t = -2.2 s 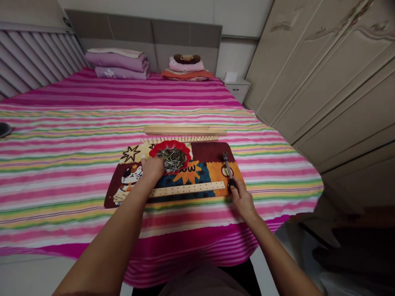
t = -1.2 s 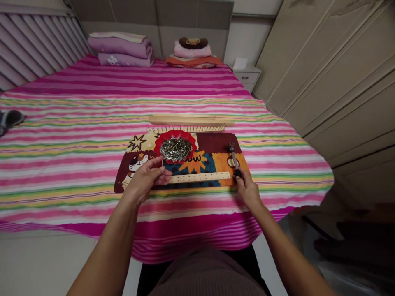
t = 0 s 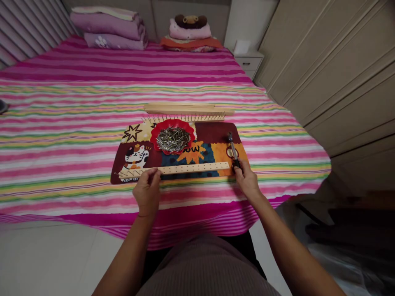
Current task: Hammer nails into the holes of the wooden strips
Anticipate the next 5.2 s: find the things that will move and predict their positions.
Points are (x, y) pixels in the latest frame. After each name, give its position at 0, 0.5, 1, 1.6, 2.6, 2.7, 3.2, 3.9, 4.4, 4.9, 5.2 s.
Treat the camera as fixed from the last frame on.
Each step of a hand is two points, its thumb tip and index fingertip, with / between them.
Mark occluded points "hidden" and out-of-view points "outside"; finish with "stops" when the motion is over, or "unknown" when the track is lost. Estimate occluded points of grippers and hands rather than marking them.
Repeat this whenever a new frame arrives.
claw hammer with black grip: (234, 152) (234, 153) (234, 153) (177, 184) (237, 155) stops
small metal nail: hidden hidden hidden hidden hidden hidden hidden (158, 139) (160, 171) (167, 171) (167, 170)
left hand: (158, 172)/(156, 171) (159, 172)/(158, 174) (162, 171)/(163, 174) (163, 173)/(165, 177) (158, 173)/(158, 170) (156, 169)/(156, 167) (160, 145)/(161, 149) (161, 141)/(159, 142) (160, 172)/(158, 172) (167, 172)/(166, 172) (166, 171)/(166, 173)
right hand: (236, 166)/(236, 158) (236, 166)/(235, 158) (236, 168)/(235, 159) (190, 201)/(181, 189) (239, 167)/(238, 159) stops

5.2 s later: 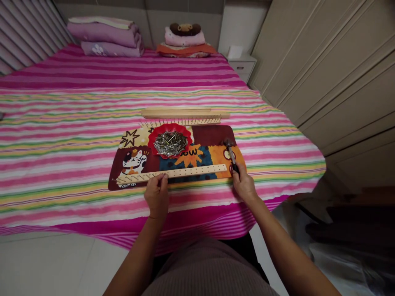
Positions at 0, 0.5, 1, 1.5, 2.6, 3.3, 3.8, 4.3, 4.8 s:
claw hammer with black grip: (233, 158) (232, 158) (234, 157) (187, 191) (230, 161) stops
small metal nail: hidden hidden hidden hidden hidden hidden (160, 145) (161, 157) (154, 161)
left hand: (164, 175)/(164, 177) (163, 175)/(163, 176) (166, 175)/(166, 177) (166, 177)/(167, 179) (153, 163)/(155, 161) (162, 152)/(162, 152) (162, 148)/(161, 146) (157, 162)/(160, 156) (156, 161)/(150, 154)
right hand: (233, 171)/(234, 162) (234, 171)/(234, 162) (238, 172)/(237, 162) (198, 205)/(190, 193) (233, 173)/(232, 164) stops

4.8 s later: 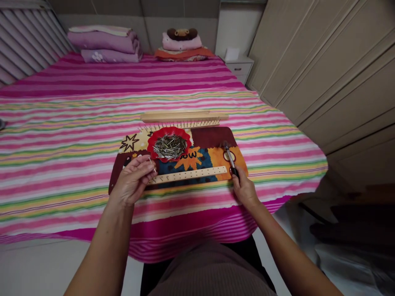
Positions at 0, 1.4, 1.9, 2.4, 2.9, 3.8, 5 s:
claw hammer with black grip: (231, 161) (231, 161) (198, 188) (189, 192) (207, 172) (234, 159) (233, 158)
small metal nail: (154, 165) (173, 177) (173, 176) (173, 177) (173, 177) hidden hidden
left hand: (155, 166)/(149, 158) (172, 178)/(172, 179) (173, 178)/(174, 179) (172, 179)/(175, 181) (173, 179)/(175, 180) (167, 156)/(169, 155) (156, 145)/(152, 145)
right hand: (234, 175)/(233, 165) (234, 174)/(233, 165) (211, 204)/(202, 191) (204, 212)/(193, 195) (218, 193)/(212, 177) (237, 171)/(236, 162) (236, 171)/(236, 162)

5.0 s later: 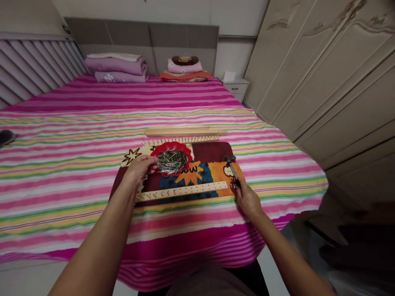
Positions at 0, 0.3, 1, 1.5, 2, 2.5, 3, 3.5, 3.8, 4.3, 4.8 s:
claw hammer with black grip: (234, 173) (234, 173) (234, 173) (235, 174) (235, 173) (209, 204) (202, 207) (216, 186) (234, 177) stops
small metal nail: (156, 161) (154, 162) (176, 191) (178, 192) (181, 191) (180, 191) (180, 192) (180, 192) hidden hidden hidden
left hand: (159, 160)/(156, 160) (156, 160)/(152, 154) (177, 194)/(173, 190) (177, 193)/(176, 194) (180, 193)/(180, 193) (180, 193)/(182, 193) (180, 194)/(182, 193) (180, 193)/(182, 193) (176, 198)/(176, 194) (167, 172)/(165, 172) (167, 173)/(166, 169)
right hand: (237, 187)/(236, 177) (237, 187)/(237, 177) (238, 187)/(237, 177) (237, 187)/(237, 176) (238, 186)/(238, 177) (223, 223)/(213, 208) (217, 232)/(207, 212) (225, 206)/(220, 191) (238, 192)/(236, 181) stops

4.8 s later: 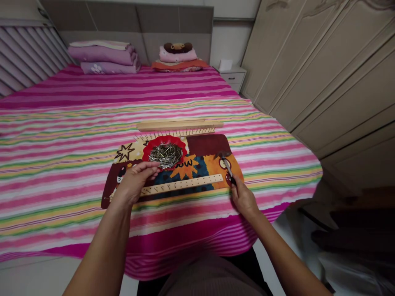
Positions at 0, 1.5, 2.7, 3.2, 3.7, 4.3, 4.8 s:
claw hammer with black grip: (229, 171) (230, 170) (204, 201) (204, 196) (229, 161) (236, 164) (235, 164)
small metal nail: (159, 166) (180, 180) (181, 185) (181, 184) (182, 183) hidden hidden
left hand: (159, 168)/(159, 165) (179, 182)/(181, 181) (180, 185)/(180, 187) (181, 185)/(180, 187) (180, 186)/(181, 182) (158, 164)/(159, 164) (157, 163)/(156, 166)
right hand: (232, 185)/(231, 174) (233, 185)/(231, 173) (216, 218)/(208, 203) (217, 223)/(208, 206) (236, 181)/(234, 170) (239, 177)/(238, 168) (239, 177)/(238, 168)

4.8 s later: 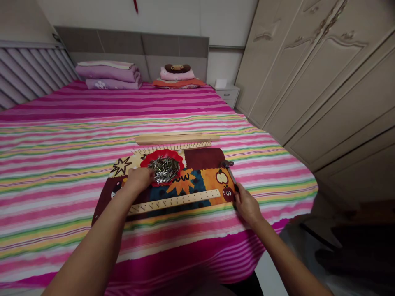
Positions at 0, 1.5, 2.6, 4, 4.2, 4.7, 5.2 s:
claw hammer with black grip: (233, 178) (233, 177) (233, 178) (202, 219) (212, 211) (244, 209) (254, 208)
small metal nail: hidden (178, 220) (181, 201) (182, 201) (183, 199) hidden hidden
left hand: (154, 178)/(153, 181) (176, 222)/(175, 220) (182, 202)/(179, 204) (182, 203)/(185, 208) (183, 203)/(185, 205) (174, 225)/(177, 219) (151, 205)/(151, 203)
right hand: (237, 192)/(235, 183) (237, 192)/(236, 183) (237, 194)/(236, 183) (224, 248)/(210, 225) (232, 242)/(220, 218) (248, 224)/(244, 208) (258, 219)/(254, 208)

